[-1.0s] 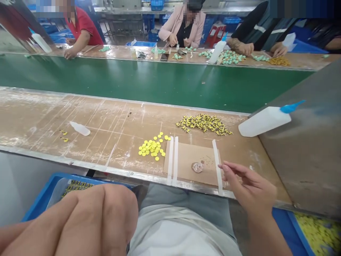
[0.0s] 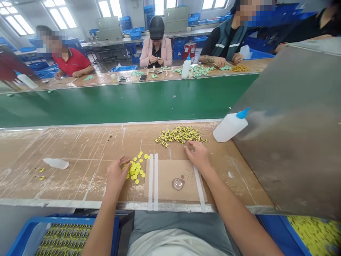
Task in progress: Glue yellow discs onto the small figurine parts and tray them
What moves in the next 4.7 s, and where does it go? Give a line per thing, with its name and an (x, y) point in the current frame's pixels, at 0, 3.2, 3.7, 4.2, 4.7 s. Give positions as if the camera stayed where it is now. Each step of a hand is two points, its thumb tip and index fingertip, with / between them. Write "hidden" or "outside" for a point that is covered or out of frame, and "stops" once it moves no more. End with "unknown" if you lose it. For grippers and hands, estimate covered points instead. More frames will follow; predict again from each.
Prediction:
yellow disc: hidden hidden hidden (149, 214) (148, 237)
right hand: (186, 146)/(186, 143) (185, 150)/(184, 147) (182, 151)/(182, 149) (185, 146)/(186, 148) (184, 152)/(184, 150)

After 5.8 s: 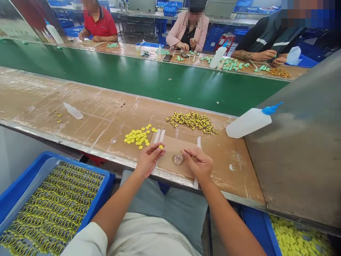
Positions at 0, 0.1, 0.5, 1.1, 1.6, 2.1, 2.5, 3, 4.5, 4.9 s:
yellow disc: (161, 147) (160, 146) (159, 146) (160, 146) (159, 146) (159, 146) (160, 146) (159, 148) (174, 165) (174, 165)
small yellow and black figurine part: (182, 152) (181, 152) (179, 153) (183, 152) (179, 153) (182, 152) (180, 152) (186, 153) (177, 164) (178, 164)
left hand: (161, 149)/(160, 143) (161, 149)/(160, 142) (159, 148)/(158, 142) (160, 148)/(159, 142) (159, 148)/(159, 142) (159, 148)/(159, 142) (159, 148)/(159, 142) (159, 150)/(159, 145) (173, 165)/(176, 158) (174, 165)/(176, 158)
right hand: (184, 153)/(184, 150) (183, 153)/(183, 151) (182, 153)/(182, 151) (185, 152)/(187, 149) (181, 154)/(182, 152) (184, 153)/(184, 150) (182, 154)/(182, 152) (188, 153)/(191, 151) (182, 165)/(185, 161) (182, 166)/(185, 162)

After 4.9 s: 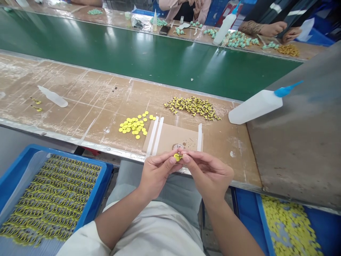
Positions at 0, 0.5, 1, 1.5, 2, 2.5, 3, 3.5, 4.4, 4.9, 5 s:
yellow disc: (176, 157) (176, 158) (176, 159) (175, 158) (175, 158) (176, 159) (177, 168) (173, 178) (174, 181) stops
small yellow and black figurine part: (181, 156) (180, 157) (179, 158) (178, 158) (178, 156) (178, 157) (180, 166) (177, 175) (176, 178) stops
left hand: (176, 157)/(178, 149) (177, 159)/(177, 151) (176, 160)/(177, 152) (176, 160)/(176, 152) (175, 156)/(178, 153) (176, 155)/(179, 154) (178, 167)/(175, 163) (176, 183)/(170, 172) (175, 184)/(167, 166) (173, 183)/(168, 170) (172, 183)/(167, 170)
right hand: (185, 158)/(189, 154) (185, 159)/(188, 156) (184, 160)/(186, 157) (182, 160)/(185, 157) (181, 156)/(184, 152) (180, 156)/(183, 152) (181, 168)/(186, 162) (180, 178)/(183, 172) (176, 180)/(179, 172) (176, 181)/(177, 172) (176, 179)/(176, 172)

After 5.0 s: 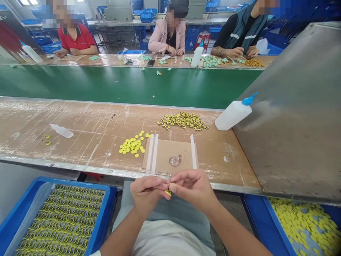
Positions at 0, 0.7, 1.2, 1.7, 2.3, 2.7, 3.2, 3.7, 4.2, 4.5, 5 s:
yellow disc: (168, 193) (170, 193) (170, 197) (170, 197) (172, 202) (173, 204) (174, 200) (172, 187) (167, 177) stops
small yellow and black figurine part: (169, 190) (171, 190) (171, 193) (171, 193) (173, 198) (174, 200) (174, 195) (174, 184) (171, 177) stops
left hand: (167, 194)/(161, 182) (170, 196)/(163, 182) (172, 199)/(163, 184) (171, 200)/(162, 184) (173, 206)/(156, 180) (172, 205)/(161, 182) (173, 204)/(161, 181) (172, 190)/(159, 173) (166, 183)/(156, 173) stops
right hand: (169, 189)/(170, 184) (172, 189)/(172, 182) (171, 190)/(170, 185) (171, 192)/(170, 187) (174, 199)/(173, 192) (174, 201)/(175, 196) (175, 194)/(175, 189) (174, 183)/(175, 179) (172, 180)/(175, 175) stops

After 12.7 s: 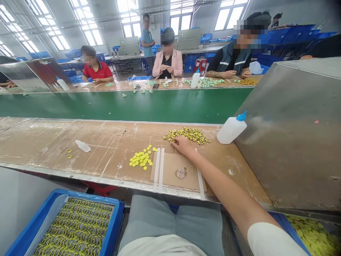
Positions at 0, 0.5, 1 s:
right hand: (172, 143)/(174, 142) (182, 145)/(181, 146) (189, 148)/(189, 147)

